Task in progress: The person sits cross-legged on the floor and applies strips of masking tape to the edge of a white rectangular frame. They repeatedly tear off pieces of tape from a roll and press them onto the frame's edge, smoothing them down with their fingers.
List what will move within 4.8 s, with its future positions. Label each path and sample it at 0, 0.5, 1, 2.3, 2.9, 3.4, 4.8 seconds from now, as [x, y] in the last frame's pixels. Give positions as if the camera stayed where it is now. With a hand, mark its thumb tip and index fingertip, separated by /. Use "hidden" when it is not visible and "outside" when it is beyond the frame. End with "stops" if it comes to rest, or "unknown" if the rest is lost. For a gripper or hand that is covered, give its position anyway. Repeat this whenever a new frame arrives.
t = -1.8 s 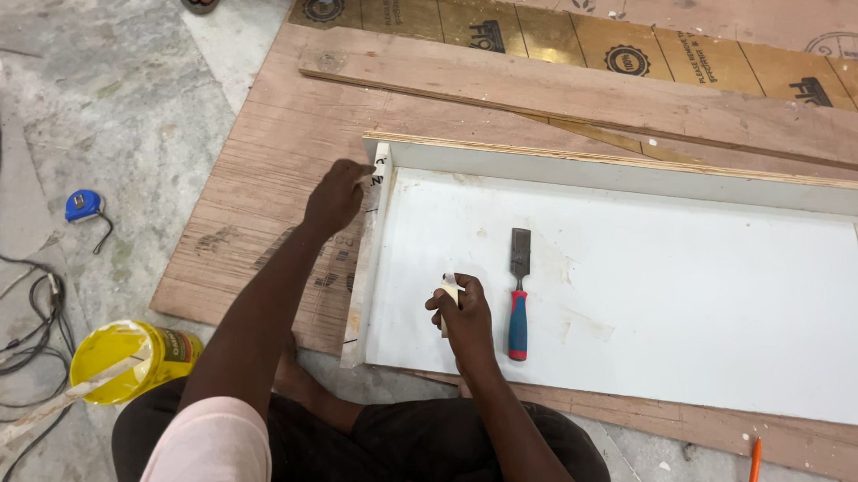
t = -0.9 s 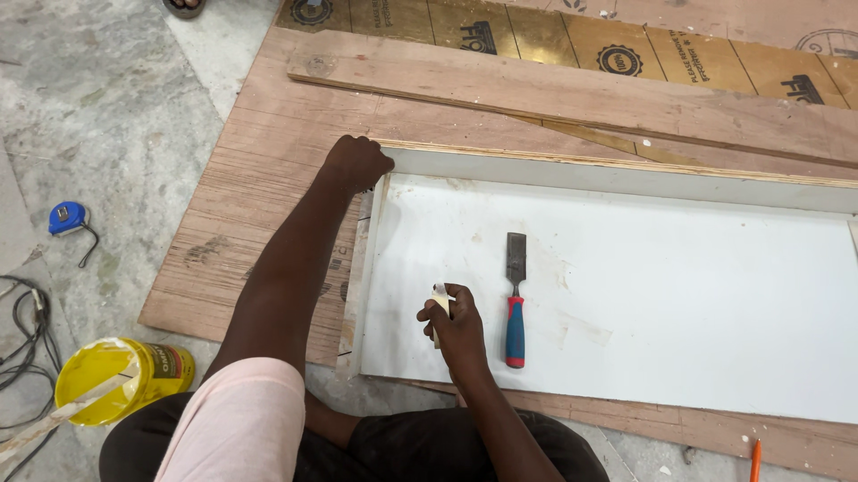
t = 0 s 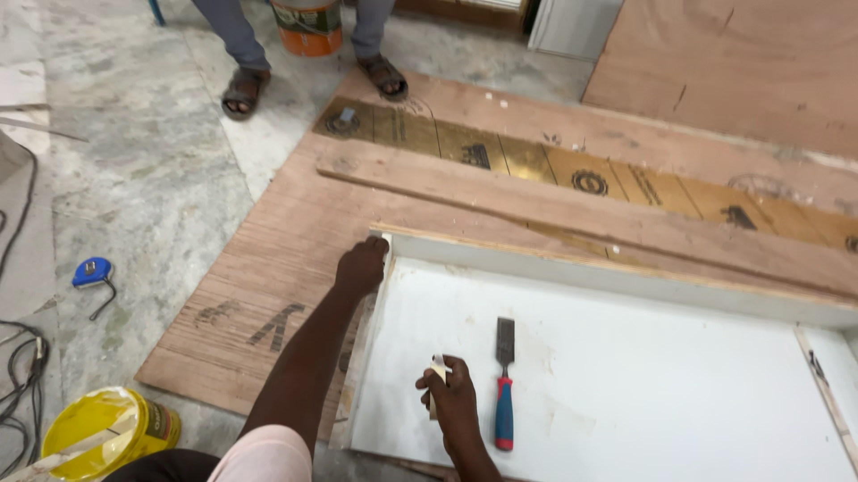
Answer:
roll of masking tape: [437, 380] [434, 370] [431, 374] [423, 375] [419, 374] [418, 373] [409, 356]
left hand: [378, 259]/[382, 250] [342, 287]/[336, 294] [296, 323]/[296, 339] [295, 343]/[293, 343] [260, 332]/[262, 338] [256, 349]/[240, 359] [376, 274]/[358, 270]
right hand: [427, 370]/[434, 362] [425, 361]/[434, 351] [422, 366]/[433, 356] [407, 372]/[423, 357] [403, 377]/[419, 358] [401, 376]/[417, 359] [395, 351]/[409, 337]

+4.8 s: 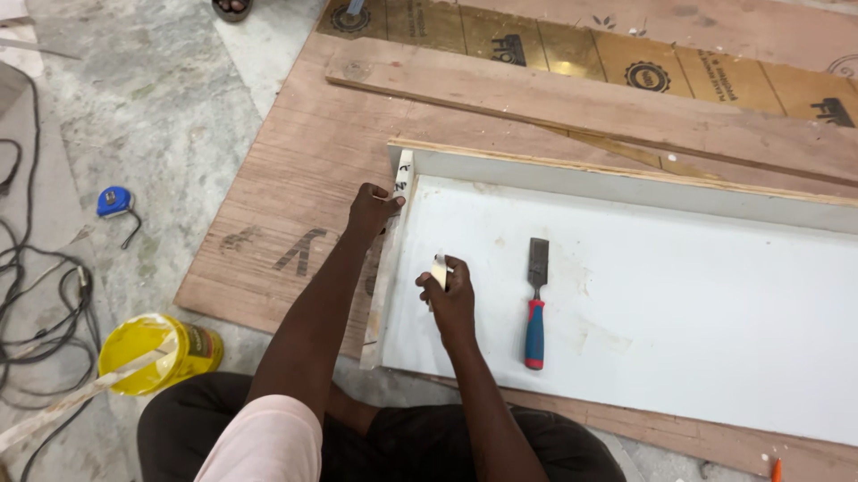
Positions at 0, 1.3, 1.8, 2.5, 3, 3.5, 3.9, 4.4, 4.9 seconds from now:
left hand: [403, 200]/[384, 196] [413, 195]/[401, 167] [381, 218]/[376, 212] [308, 276]/[308, 278] [318, 279]/[312, 278] [323, 264]/[323, 278] [322, 260]/[319, 254] [319, 255]/[301, 251] [361, 257]/[361, 260]

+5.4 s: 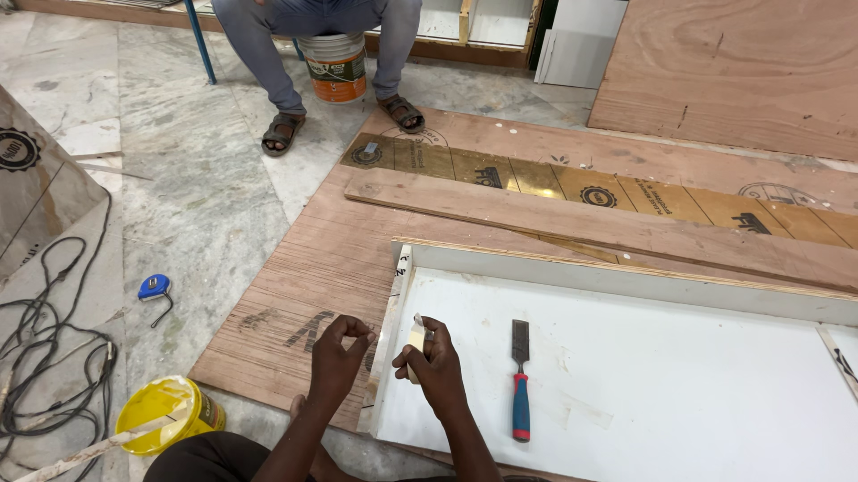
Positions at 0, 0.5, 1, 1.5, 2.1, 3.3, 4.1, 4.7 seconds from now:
roll of masking tape: [416, 344] [425, 336] [427, 336] [423, 334] [421, 342] [423, 344] [425, 354] [424, 370]
left hand: [370, 335]/[364, 332] [364, 321]/[357, 329] [418, 316]/[416, 307] [423, 316]/[419, 312] [407, 320]/[406, 322] [412, 333]/[408, 321] [407, 349]/[400, 343] [400, 365]/[406, 358]
right hand: [408, 347]/[416, 321] [415, 341]/[429, 315] [419, 344]/[430, 313] [415, 342]/[422, 304] [411, 341]/[419, 320] [419, 338]/[421, 344] [410, 350]/[415, 354] [408, 366]/[410, 371]

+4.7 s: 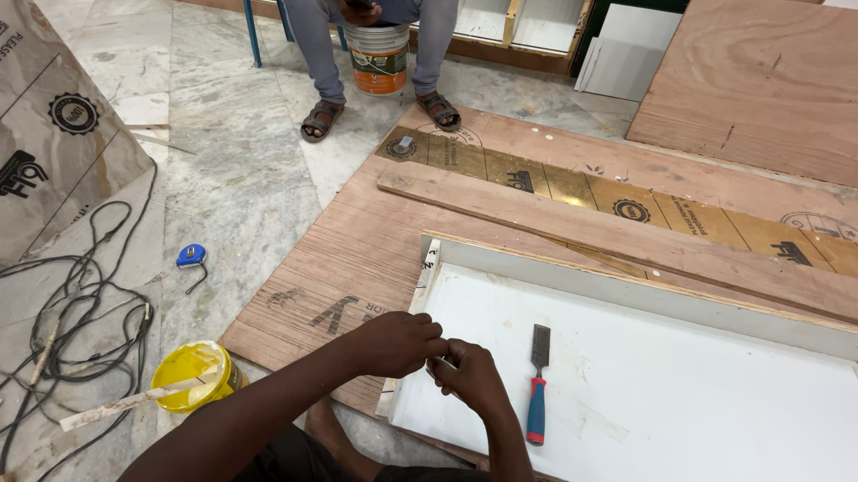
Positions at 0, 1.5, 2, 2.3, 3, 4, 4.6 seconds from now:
roll of masking tape: [448, 367] [461, 323] [457, 325] [457, 327] stops
left hand: [425, 359]/[431, 353] [429, 334]/[432, 336] [421, 341]/[428, 333] [422, 341]/[426, 336] [430, 345]/[431, 335] [422, 331]/[426, 333] [420, 341]/[416, 341]
right hand: [433, 361]/[434, 366] [439, 335]/[473, 298] [437, 340]/[466, 300] [435, 341]/[464, 301] [439, 341]/[462, 309] [433, 337]/[468, 312] [433, 335]/[462, 315]

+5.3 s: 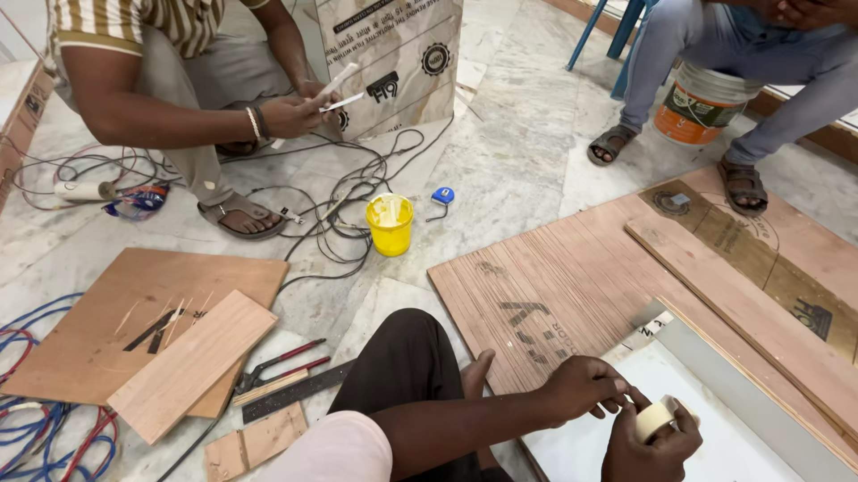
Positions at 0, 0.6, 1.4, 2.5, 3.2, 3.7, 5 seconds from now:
roll of masking tape: [656, 420] [628, 417] [649, 430] [623, 422] [636, 401] [669, 375] [658, 372]
left hand: [623, 385]/[624, 391] [602, 378]/[589, 375] [541, 321]/[531, 325] [627, 409]/[623, 393] [621, 366]/[607, 365] [628, 340]/[617, 342] [620, 334]/[613, 338]
right hand: [630, 405]/[675, 408] [621, 406]/[639, 397] [669, 426]/[670, 415] [628, 412]/[656, 402] [630, 392]/[643, 388] [666, 365]/[660, 362] [649, 356]/[650, 365]

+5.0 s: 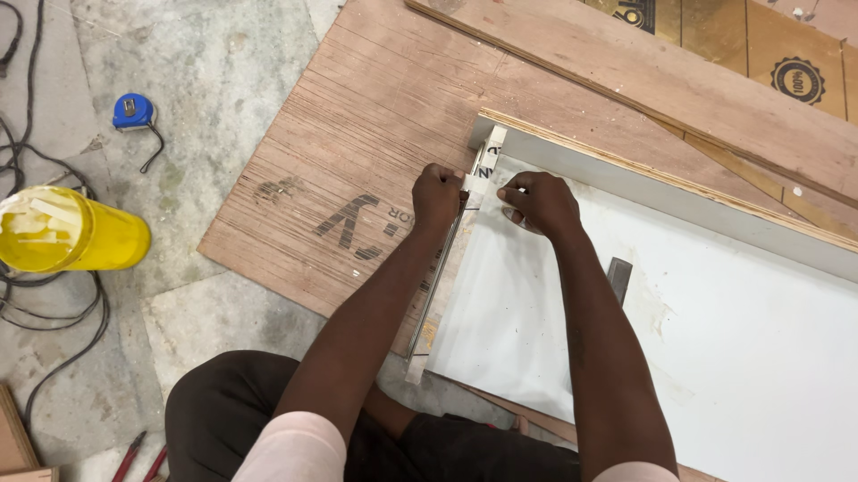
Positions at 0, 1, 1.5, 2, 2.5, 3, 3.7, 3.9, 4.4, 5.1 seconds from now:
roll of masking tape: [515, 208] [520, 220] [515, 216] [496, 223] [504, 213] [504, 219] [500, 212] [497, 215] [496, 231] [503, 238]
left hand: [462, 173]/[458, 180] [473, 170]/[459, 178] [489, 194]/[466, 172] [489, 191]/[472, 170] [487, 162]/[481, 183] [464, 181]/[469, 191] [474, 193]/[470, 172] [481, 193]/[476, 175] [475, 209]/[463, 182] [456, 262]/[449, 238]
right hand: [500, 194]/[505, 201] [489, 190]/[497, 199] [495, 191]/[495, 200] [502, 188]/[495, 194] [494, 212]/[511, 190] [500, 217]/[514, 198] [494, 215]/[513, 185] [495, 213]/[511, 189] [491, 233]/[508, 204] [500, 243]/[519, 213]

